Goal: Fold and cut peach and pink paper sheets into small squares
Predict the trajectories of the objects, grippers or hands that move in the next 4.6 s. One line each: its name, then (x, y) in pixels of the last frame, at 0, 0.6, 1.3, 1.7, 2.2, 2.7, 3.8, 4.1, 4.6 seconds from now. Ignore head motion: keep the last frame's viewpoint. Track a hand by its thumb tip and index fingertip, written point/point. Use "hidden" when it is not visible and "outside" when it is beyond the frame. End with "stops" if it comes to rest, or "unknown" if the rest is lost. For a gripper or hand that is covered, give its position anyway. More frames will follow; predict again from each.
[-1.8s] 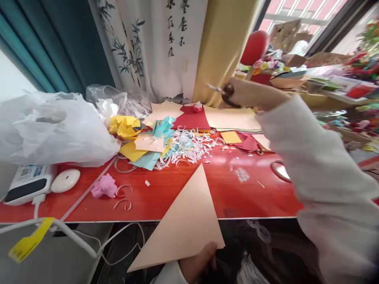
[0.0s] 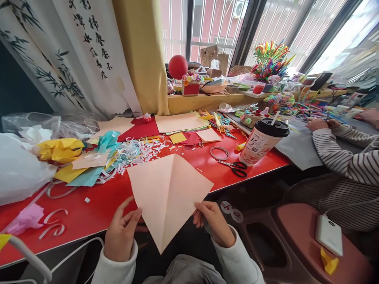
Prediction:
peach paper sheet: (169, 196) (171, 196) (177, 186) (184, 194) (183, 182) (183, 190) (168, 176) (167, 186) (174, 187)
left hand: (142, 206)/(134, 195) (174, 213)/(174, 197) (172, 202)/(165, 185) (168, 188)/(165, 180) (153, 212)/(153, 197) (147, 202)/(153, 196) (158, 197)/(161, 196) (162, 204)/(162, 199) (168, 214)/(170, 202)
right hand: (194, 199)/(192, 215) (199, 192)/(202, 205) (193, 206)/(190, 179) (197, 222)/(192, 194) (204, 200)/(194, 195) (214, 195)/(202, 196) (184, 200)/(183, 192) (193, 197)/(189, 188) (212, 201)/(208, 191)

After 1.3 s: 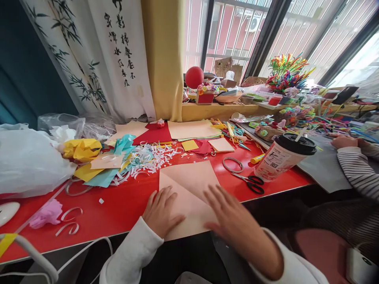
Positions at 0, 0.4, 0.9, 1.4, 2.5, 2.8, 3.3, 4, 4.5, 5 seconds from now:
peach paper sheet: (189, 197) (195, 206) (195, 193) (196, 202) (181, 186) (180, 196) (187, 199) (194, 195) (195, 195) (189, 192)
left hand: (183, 213)/(176, 194) (180, 198)/(176, 189) (165, 223)/(164, 206) (158, 210)/(164, 205) (171, 207)/(173, 206) (175, 216)/(174, 210) (180, 227)/(182, 214) (188, 242)/(200, 236) (175, 229)/(176, 204) (162, 219)/(175, 209)
right hand: (206, 221)/(204, 191) (208, 238)/(204, 207) (218, 216)/(207, 209) (230, 212)/(216, 211) (197, 213)/(196, 204) (207, 211)/(204, 202) (228, 219)/(225, 208) (206, 202)/(208, 191) (205, 210)/(201, 183) (207, 215)/(199, 200)

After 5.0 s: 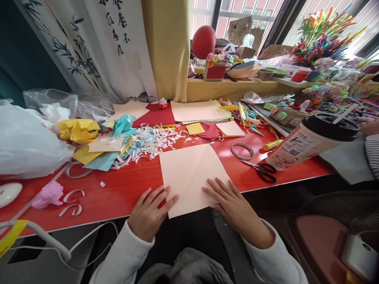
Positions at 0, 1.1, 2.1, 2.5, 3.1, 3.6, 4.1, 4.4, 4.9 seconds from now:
peach paper sheet: (193, 178) (195, 167) (200, 174) (197, 172) (196, 166) stops
left hand: (164, 204)/(178, 195) (175, 177)/(175, 181) (165, 184)/(163, 190) unknown
right hand: (212, 203)/(204, 187) (215, 185)/(219, 173) (233, 186)/(249, 174) (200, 192)/(196, 175) (198, 181)/(193, 168) (199, 179)/(192, 166) (199, 179)/(193, 167) (198, 179)/(195, 167) (202, 178)/(199, 166)

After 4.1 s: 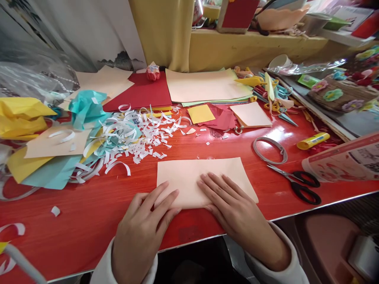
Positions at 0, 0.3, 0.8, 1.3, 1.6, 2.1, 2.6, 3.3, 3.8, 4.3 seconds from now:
left hand: (173, 208)/(179, 193) (173, 206)/(179, 191) (173, 206)/(178, 189) (177, 209)/(179, 191) (175, 207)/(178, 190) (218, 221)/(218, 206) (221, 229)/(218, 207) (185, 231)/(186, 215) (212, 227)/(214, 209) (157, 239)/(163, 221)
right hand: (206, 204)/(198, 182) (206, 205)/(201, 182) (212, 202)/(207, 180) (212, 202)/(207, 180) (216, 201)/(207, 180) (216, 202)/(206, 181) (218, 202)/(207, 181) (230, 201)/(209, 182) (219, 199)/(208, 182) (251, 196)/(241, 176)

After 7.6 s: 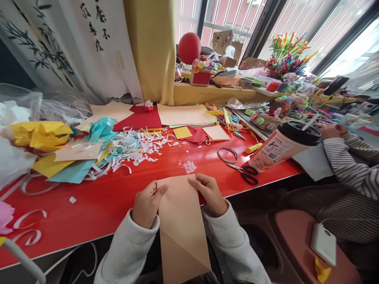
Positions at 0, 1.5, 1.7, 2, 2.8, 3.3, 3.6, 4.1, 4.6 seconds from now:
peach paper sheet: (182, 223) (178, 190) (181, 180) (183, 170) (177, 204) (181, 239) (196, 221) (196, 204) (177, 192)
left hand: (171, 185)/(169, 186) (171, 184)/(171, 185) (173, 186)/(172, 185) (175, 186)/(173, 190) (165, 184)/(167, 185) (176, 204)/(165, 222) unknown
right hand: (190, 179)/(198, 189) (190, 182)/(193, 190) (192, 179)/(192, 189) (192, 179)/(190, 185) (192, 192)/(188, 184) (165, 178)/(175, 182) (186, 156)/(187, 162) (200, 155)/(191, 144) (208, 214)/(202, 200)

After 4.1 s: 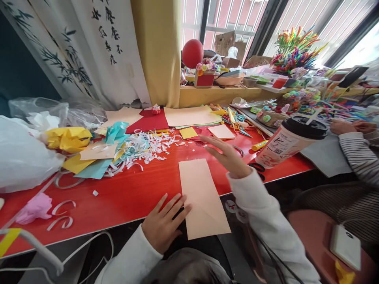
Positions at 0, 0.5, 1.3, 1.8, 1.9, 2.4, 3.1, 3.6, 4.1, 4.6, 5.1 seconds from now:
peach paper sheet: (202, 197) (184, 185) (185, 184) (184, 183) (184, 183) (184, 182) (185, 183) (184, 184) (184, 184) (183, 184) (182, 181)
left hand: (183, 224)/(191, 206) (166, 199)/(168, 200) (171, 189)/(168, 185) (173, 196)/(174, 189) (173, 196)/(175, 188) (177, 195)/(176, 185) (176, 195)/(176, 185) (185, 203)/(185, 194) (175, 211)/(180, 199) (184, 207)/(186, 197) (188, 206)/(191, 195)
right hand: (204, 151)/(196, 141) (214, 205)/(208, 192) (198, 203)/(183, 194) (196, 199)/(183, 191) (192, 199)/(183, 191) (190, 199)/(183, 190) (189, 207)/(184, 195) (190, 205)/(182, 195) (194, 206)/(185, 197) (202, 197)/(190, 194) (197, 202)/(190, 195)

